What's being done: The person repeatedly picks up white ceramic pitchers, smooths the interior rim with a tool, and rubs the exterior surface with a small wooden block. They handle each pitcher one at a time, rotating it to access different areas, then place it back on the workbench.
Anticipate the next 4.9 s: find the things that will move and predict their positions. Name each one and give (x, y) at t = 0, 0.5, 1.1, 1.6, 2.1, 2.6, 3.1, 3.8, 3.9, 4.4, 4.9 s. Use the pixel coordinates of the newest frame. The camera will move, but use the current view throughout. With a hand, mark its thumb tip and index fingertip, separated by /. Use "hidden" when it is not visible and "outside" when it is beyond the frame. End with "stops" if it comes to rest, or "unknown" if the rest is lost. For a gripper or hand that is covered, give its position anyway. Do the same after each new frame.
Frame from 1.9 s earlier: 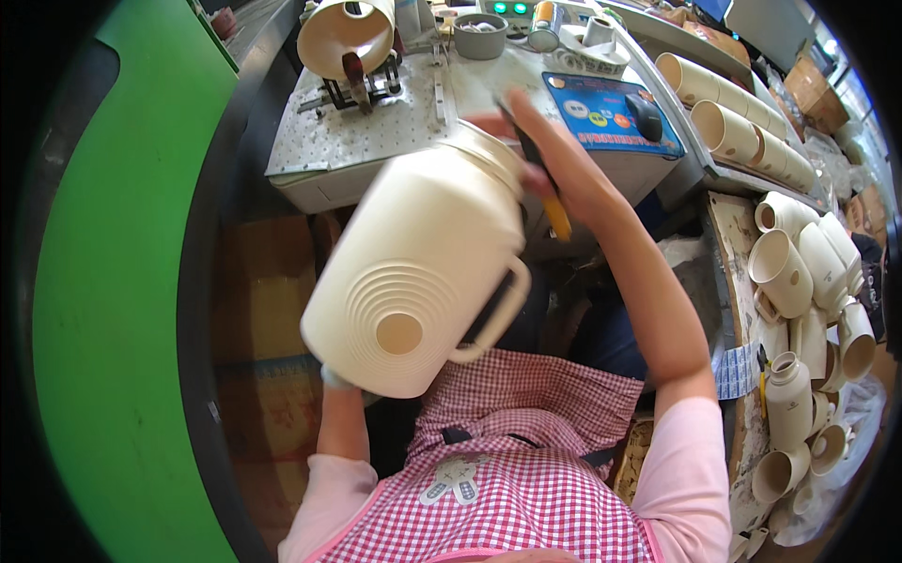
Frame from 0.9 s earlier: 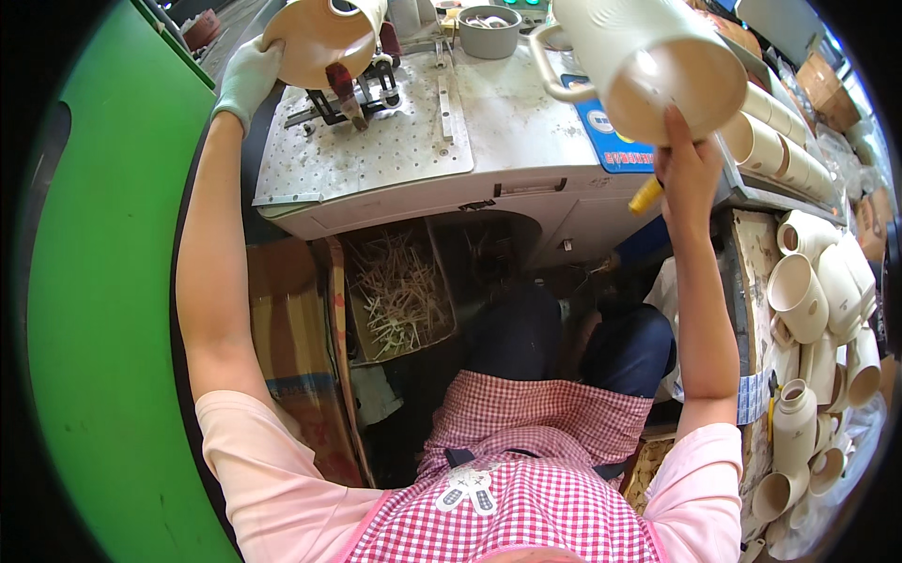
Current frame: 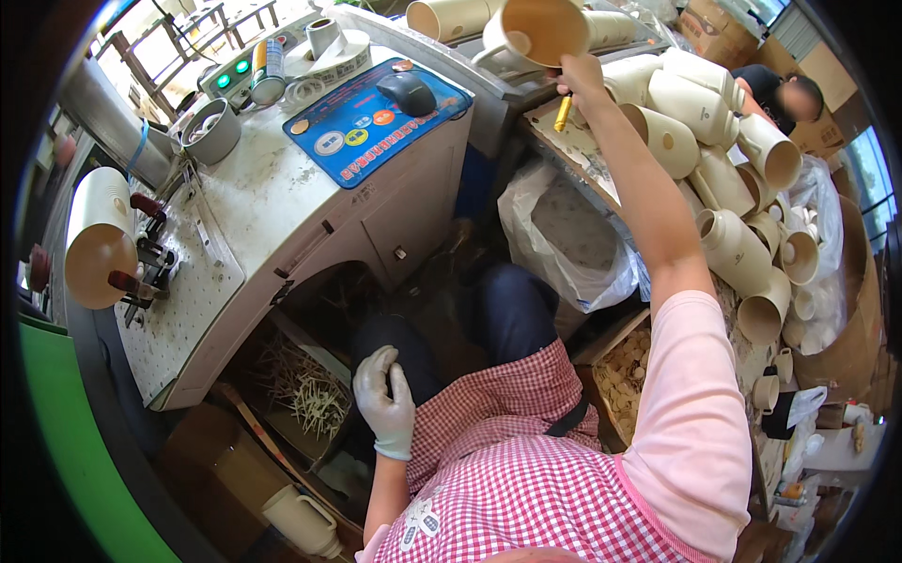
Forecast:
cream pitcher with handle: (538, 31) (517, 39) (531, 56) (519, 52) (505, 48) stops
cream pitcher with handle: (302, 521) (302, 521) (302, 521) (302, 521) (302, 521) (302, 521) (314, 528) (498, 408) (488, 411) (372, 403) (415, 453)
yellow-handled cutters: (565, 108) hidden hidden (473, 228) (514, 316) (504, 406) (456, 420) (513, 331) (501, 340) (541, 375) (452, 430)
cream plastic sprue: hidden hidden hidden hidden hidden (340, 562) (361, 484) (404, 348) (388, 383) (384, 478) (417, 434)
left hand: (395, 368)/(393, 355) (404, 368)/(404, 358) (405, 367)/(407, 357) (402, 364)/(404, 354) (401, 361)/(403, 349) (327, 490)/(310, 488) (284, 497)/(283, 494) (452, 446)/(421, 406) (460, 410)/(419, 363) (429, 451)/(390, 426) (442, 479)/(423, 458)
right hand: (559, 54)/(552, 56) (539, 49)/(548, 51) (495, 46)/(507, 46) (469, 257)/(479, 275) (471, 310)/(475, 337) (504, 401)/(496, 404) (455, 409)/(444, 416) (497, 390)/(473, 344) (483, 384)/(474, 342) (555, 376)/(534, 380) (475, 402)/(471, 391)

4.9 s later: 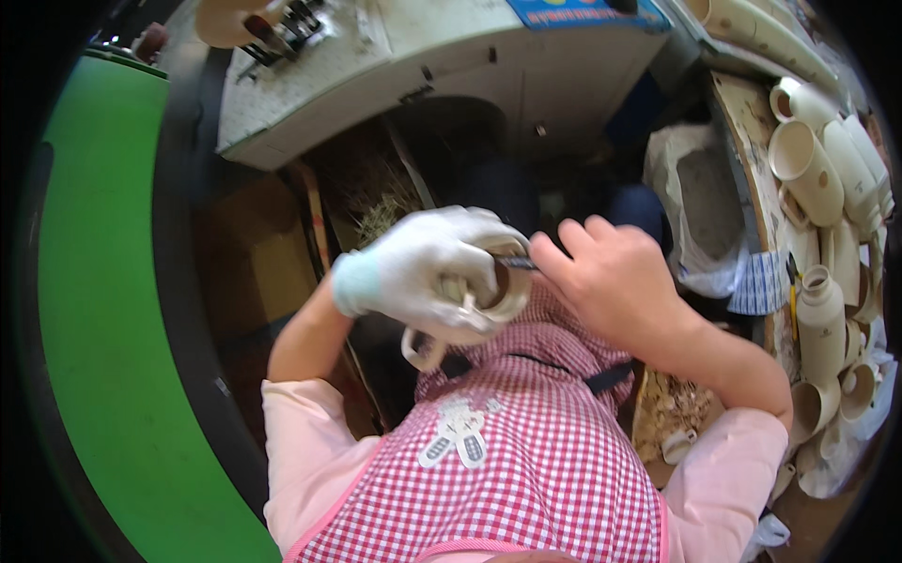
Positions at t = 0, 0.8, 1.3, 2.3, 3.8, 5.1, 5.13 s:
cream pitcher with handle: (472, 281) (448, 289) (312, 203) (446, 203) (482, 234) (546, 229) (538, 229)
yellow-handled cutters: (533, 265) (554, 353) (783, 212) (778, 217) stops
cream plastic sprue: (465, 298) (489, 337) hidden hidden hidden hidden hidden
left hand: (478, 327)/(475, 293) (492, 337)/(492, 312) (294, 204)/(251, 193) (495, 257)/(426, 157) (521, 298)/(518, 221) (423, 221)/(431, 213) (420, 225)/(449, 219)
right hand: (556, 271)/(561, 255) (541, 334)/(544, 357) (773, 213)/(785, 196) (673, 214)/(672, 203) (505, 294)/(492, 265) (643, 176)/(623, 184) (635, 176)/(617, 184)

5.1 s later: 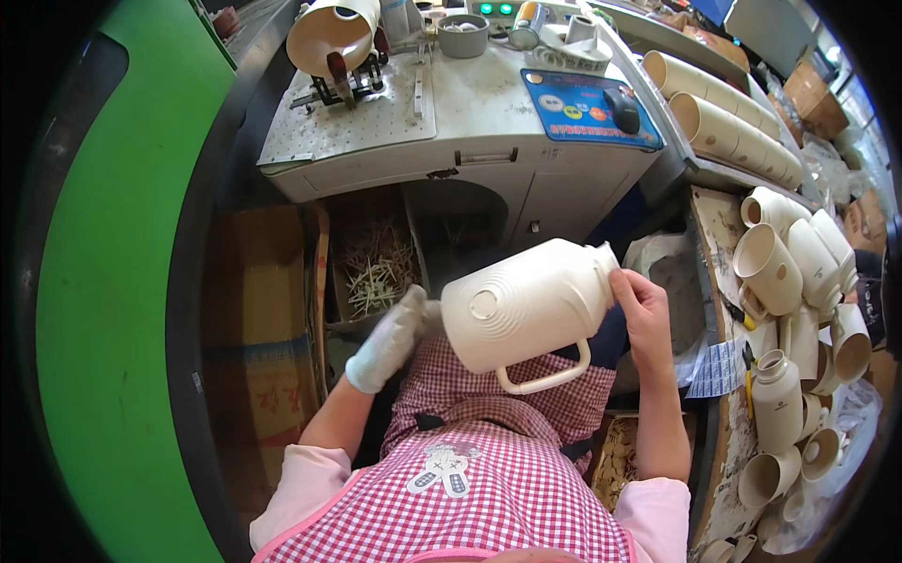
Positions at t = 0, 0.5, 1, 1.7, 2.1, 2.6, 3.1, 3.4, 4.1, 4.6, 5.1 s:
cream pitcher with handle: (334, 35) (334, 35) (607, 21) (726, 110) (712, 119) (709, 128) (702, 126) (702, 126) hidden hidden hidden
cream pitcher with handle: (527, 307) (499, 293) (525, 324) (532, 328) (537, 332) (539, 335) (538, 328) (530, 317) (546, 288) (537, 303) (536, 308)
small tan round disc: hidden hidden hidden hidden hidden hidden hidden hidden hidden (647, 389) (547, 349)
left hand: (432, 284)/(453, 287) (455, 306)/(474, 285) (464, 320)/(491, 302) (480, 318)/(500, 308) (483, 320)/(503, 314) (486, 323)/(505, 320) (485, 316)/(505, 309) (477, 306)/(490, 297) (520, 305)/(524, 289) (506, 321)/(519, 312) (507, 337)/(523, 328)
right hand: (613, 271)/(597, 277) (371, 39)/(398, 37) (665, 32)/(655, 40) (745, 128)/(740, 141) (730, 131)/(737, 134) (688, 118)/(701, 129) (692, 141)/(703, 144) (669, 355)/(657, 374) (638, 453)/(638, 455) (652, 397)/(655, 384) (563, 356)/(563, 350)

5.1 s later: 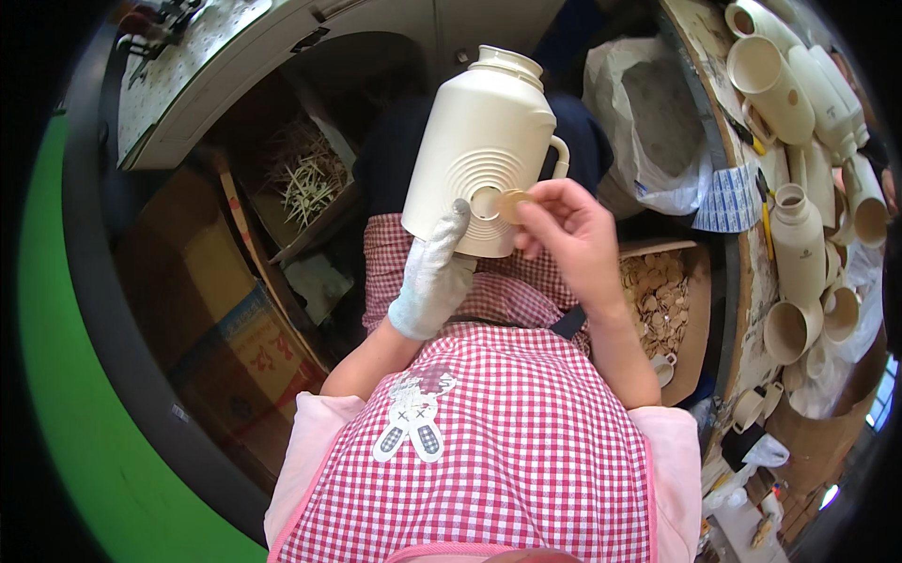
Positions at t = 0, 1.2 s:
cream pitcher with handle: (482, 155) (467, 145)
small tan round disc: (513, 205) (493, 208)
left hand: (453, 206)/(474, 184) (472, 219)/(473, 194)
right hand: (537, 211)/(535, 201) (503, 209)/(506, 210)

